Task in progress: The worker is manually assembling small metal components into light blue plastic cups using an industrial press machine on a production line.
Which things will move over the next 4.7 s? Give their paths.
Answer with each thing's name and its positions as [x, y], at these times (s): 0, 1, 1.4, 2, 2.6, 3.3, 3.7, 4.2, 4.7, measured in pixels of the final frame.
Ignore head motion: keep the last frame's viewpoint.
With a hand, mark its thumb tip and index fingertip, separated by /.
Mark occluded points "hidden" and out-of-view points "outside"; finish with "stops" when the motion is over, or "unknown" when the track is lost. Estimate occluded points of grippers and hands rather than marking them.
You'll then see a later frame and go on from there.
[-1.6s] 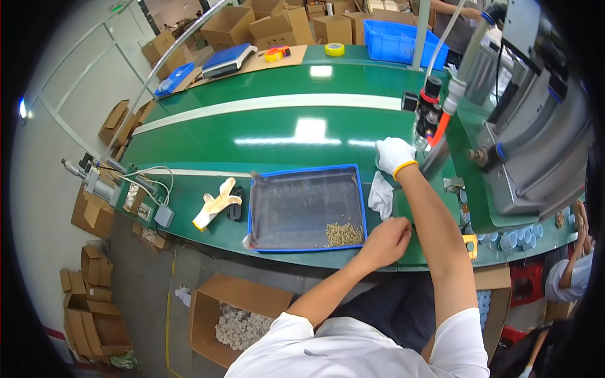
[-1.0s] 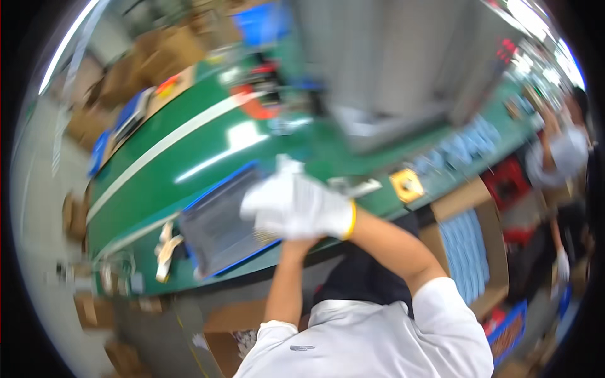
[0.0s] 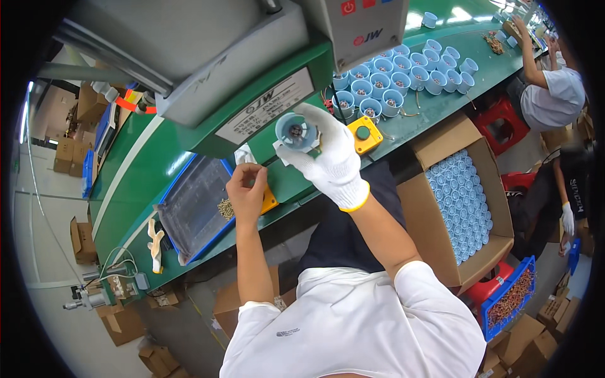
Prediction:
left hand: [263, 168]/[259, 170] [275, 171]/[270, 171] [275, 170]/[269, 170] [264, 207]/[259, 209] [272, 165]/[266, 166] [268, 170]/[263, 167] [280, 123]/[271, 122] [285, 126]/[277, 124] [294, 126]/[289, 120]
right hand: [285, 154]/[299, 113] [288, 150]/[293, 116] [281, 141]/[291, 106] [360, 138]/[358, 135] [359, 139]/[359, 128] [364, 138]/[360, 127] stops

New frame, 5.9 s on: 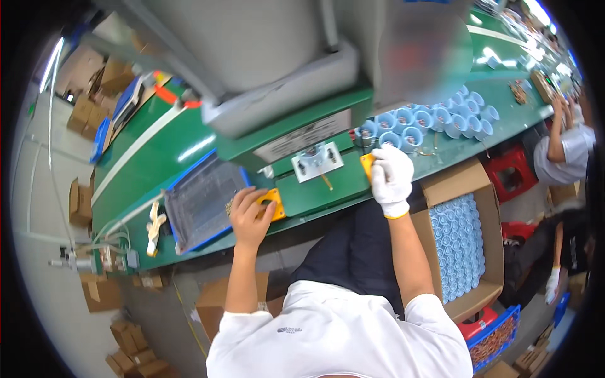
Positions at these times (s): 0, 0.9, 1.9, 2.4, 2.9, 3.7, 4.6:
light blue plastic cup: [411, 139] [411, 139] [411, 139] [414, 139] [418, 139] [308, 145] [317, 151]
left hand: [271, 201]/[264, 202] [241, 191]/[240, 188] [238, 189]/[236, 189] [236, 191]/[232, 189] [236, 188]/[234, 187] [237, 188]/[234, 185] [277, 192]/[274, 192]
right hand: [379, 166]/[377, 163] [389, 165]/[386, 159] [312, 150]/[325, 128] [364, 62]/[369, 60] [422, 150]/[427, 142] [301, 157]/[314, 135] [379, 167]/[382, 160]

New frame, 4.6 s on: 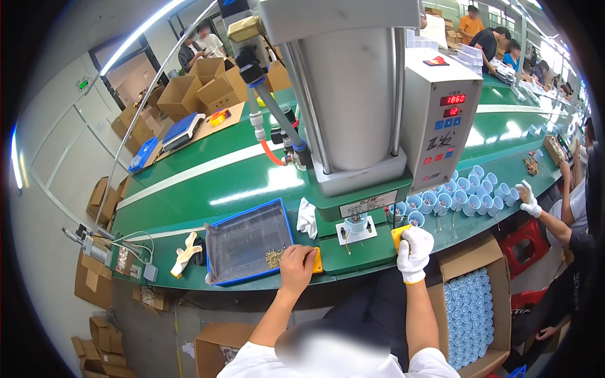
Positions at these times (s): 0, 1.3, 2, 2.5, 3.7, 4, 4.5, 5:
left hand: [313, 252]/[311, 251] [313, 238]/[311, 236] [329, 216]/[329, 212] [351, 214]/[344, 209] [293, 254]/[290, 251] [287, 255]/[285, 252] [283, 248]/[280, 249] [279, 244]/[278, 246]
right hand: [402, 241]/[404, 234] [405, 243]/[408, 234] [403, 237]/[405, 232] [404, 237]/[407, 233] [407, 239]/[410, 228] [408, 242]/[409, 233] [402, 235]/[406, 225] [344, 223]/[364, 193]

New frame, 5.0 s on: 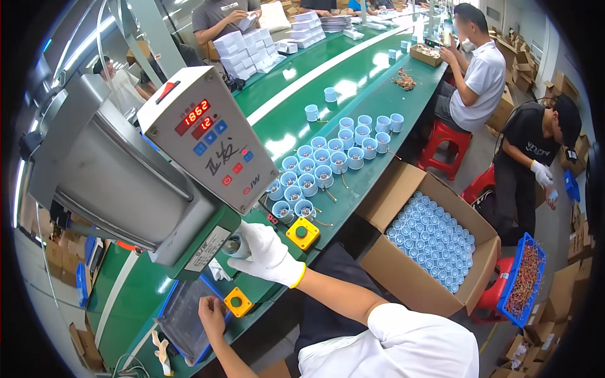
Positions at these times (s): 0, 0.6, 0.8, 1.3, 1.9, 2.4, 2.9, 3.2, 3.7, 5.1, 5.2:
light blue plastic cup: [236, 246] [280, 133] [269, 150] [282, 141] hidden hidden hidden hidden hidden hidden hidden
light blue plastic cup: [303, 210] [303, 210] [303, 210] [305, 206] [271, 243] [240, 247] stops
left hand: [215, 299]/[216, 302] [209, 301]/[210, 303] [212, 305]/[212, 306] [211, 303]/[210, 301] [214, 296]/[212, 294] [215, 298]/[213, 295] [245, 302]/[243, 302] [243, 296]/[240, 296] [239, 280]/[238, 278] [243, 242]/[233, 234] [243, 242]/[234, 234]
right hand: [236, 257]/[231, 223] [276, 144]/[282, 144] [270, 150]/[273, 151] [314, 211]/[315, 205] [270, 257]/[272, 235] [243, 257]/[235, 228] [308, 232]/[302, 231] [305, 225]/[302, 219] [307, 224]/[302, 220] [308, 217]/[302, 214] [308, 217]/[303, 214]

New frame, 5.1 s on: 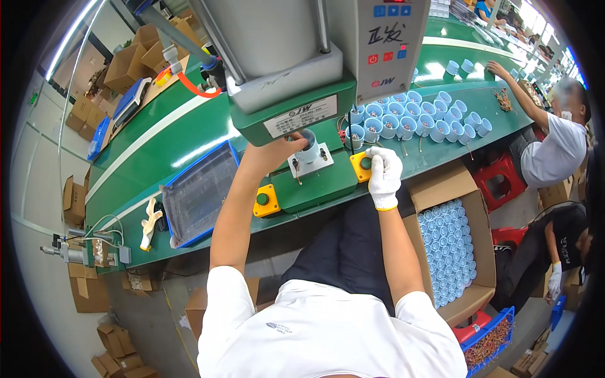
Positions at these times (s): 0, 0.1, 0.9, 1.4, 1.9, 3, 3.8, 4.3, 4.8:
light blue plastic cup: [354, 135] [354, 135] [354, 135] [354, 135] [354, 135] [354, 135] [356, 136] [362, 134] [309, 156]
left hand: [305, 144]/[298, 132] [305, 144]/[298, 132] [270, 200]/[266, 196] [229, 210]/[225, 195] [247, 210]/[246, 195] [228, 213]/[225, 215] [232, 208]/[228, 210] [230, 206]/[227, 211] [236, 207]/[232, 208]
right hand: [376, 156]/[372, 150] [376, 156]/[372, 151] [372, 162]/[368, 161] [386, 162]/[383, 158] [400, 164]/[397, 158] [377, 91]/[396, 77] [368, 140]/[367, 134] [354, 144]/[362, 131] [300, 162]/[306, 133]

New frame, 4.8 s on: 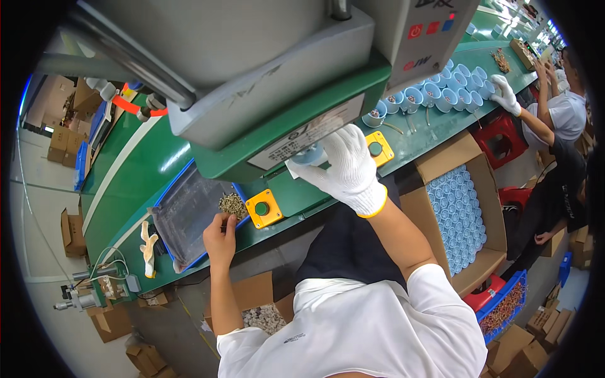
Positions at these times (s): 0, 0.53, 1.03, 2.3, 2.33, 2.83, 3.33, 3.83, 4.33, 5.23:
left hand: [233, 215]/[229, 217] [275, 220]/[267, 219] [268, 205]/[264, 204] [262, 162]/[261, 156] [268, 156]/[265, 149] [302, 135]/[293, 131] [284, 166]/[275, 151] [256, 206]/[249, 204] [222, 236]/[221, 237] [226, 230]/[220, 233]
right hand: [299, 163]/[302, 127] [370, 159]/[374, 149] [370, 151]/[370, 140] [383, 139]/[378, 129] [383, 139]/[378, 129] [381, 139]/[376, 130] [381, 149]/[376, 141] [387, 148]/[382, 136] [411, 143]/[398, 133] [306, 153]/[324, 119]

